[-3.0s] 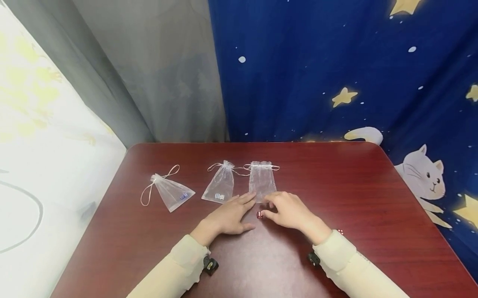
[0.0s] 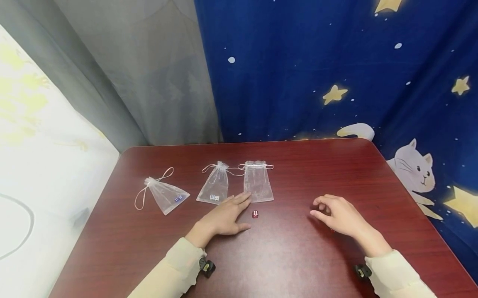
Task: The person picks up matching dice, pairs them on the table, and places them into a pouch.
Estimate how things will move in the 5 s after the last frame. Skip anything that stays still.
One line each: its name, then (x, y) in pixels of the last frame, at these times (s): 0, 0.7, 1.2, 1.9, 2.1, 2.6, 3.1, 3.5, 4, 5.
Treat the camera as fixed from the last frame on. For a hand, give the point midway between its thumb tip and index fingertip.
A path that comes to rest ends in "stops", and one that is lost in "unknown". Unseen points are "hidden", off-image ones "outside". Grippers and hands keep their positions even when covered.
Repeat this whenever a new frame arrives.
red die: (334, 228) (334, 228) (334, 228) (336, 225) (333, 220) (325, 207) (314, 198) (301, 197) (285, 199) (268, 207)
right hand: (309, 212) (318, 224) (323, 229) (329, 230) (326, 225) (317, 212) (307, 203) (294, 202) (278, 205) (261, 212)

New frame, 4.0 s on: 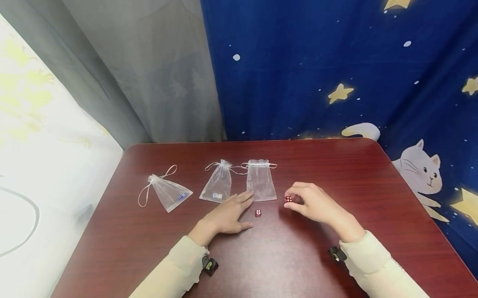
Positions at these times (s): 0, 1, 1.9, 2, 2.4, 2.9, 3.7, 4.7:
red die: (288, 199) (271, 206) (271, 210) stops
left hand: (250, 211) (250, 211) (250, 211) (250, 210) (248, 193) (245, 176) (246, 172) (247, 171)
right hand: (282, 205) (264, 211) (264, 213) (263, 212) (265, 205) (267, 200) (270, 202) (270, 197)

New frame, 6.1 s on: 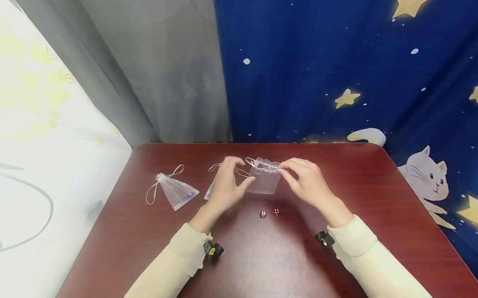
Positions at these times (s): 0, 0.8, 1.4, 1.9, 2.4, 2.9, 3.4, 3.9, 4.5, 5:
red die: (263, 214) (263, 214) (263, 214) (263, 214) (263, 214) (263, 213) (263, 211) (271, 196) (276, 182) (263, 174)
sheer white drawstring pouch: (263, 176) (260, 183) (254, 181) (253, 182) (254, 183) (254, 183) (253, 184) (253, 185) (253, 186) (257, 191)
left hand: (246, 171) (247, 174) (237, 171) (237, 172) (239, 173) (239, 173) (238, 175) (237, 176) (237, 177) (244, 180)
right hand: (275, 170) (270, 175) (271, 179) (262, 204) (257, 213) (258, 218) (258, 214) (266, 199) (269, 185) (258, 177)

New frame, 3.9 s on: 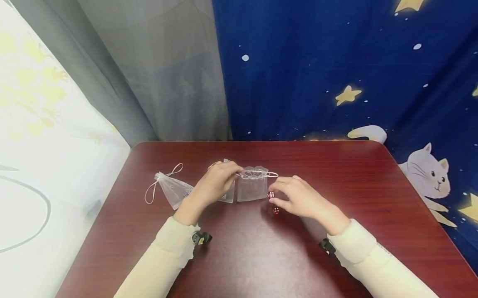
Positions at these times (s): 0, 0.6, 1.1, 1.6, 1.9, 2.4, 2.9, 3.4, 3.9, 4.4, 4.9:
red die: (271, 195) (276, 181) (263, 173) (245, 202) (251, 200) (251, 200) (249, 200) stops
red die: (276, 210) (276, 210) (276, 210) (276, 210) (276, 210) (276, 210) (276, 210) (276, 210) (277, 210) (281, 196) (283, 184)
right hand: (265, 198) (269, 184) (258, 176) (260, 173) (265, 175) (272, 183) (273, 192) (271, 206) (271, 214) (275, 200) (277, 186)

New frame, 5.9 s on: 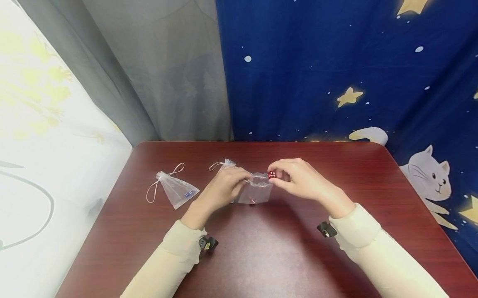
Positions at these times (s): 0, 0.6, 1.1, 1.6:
red die: (272, 175) (269, 175) (254, 202) (262, 198)
right hand: (265, 178) (262, 180) (273, 180) (280, 184)

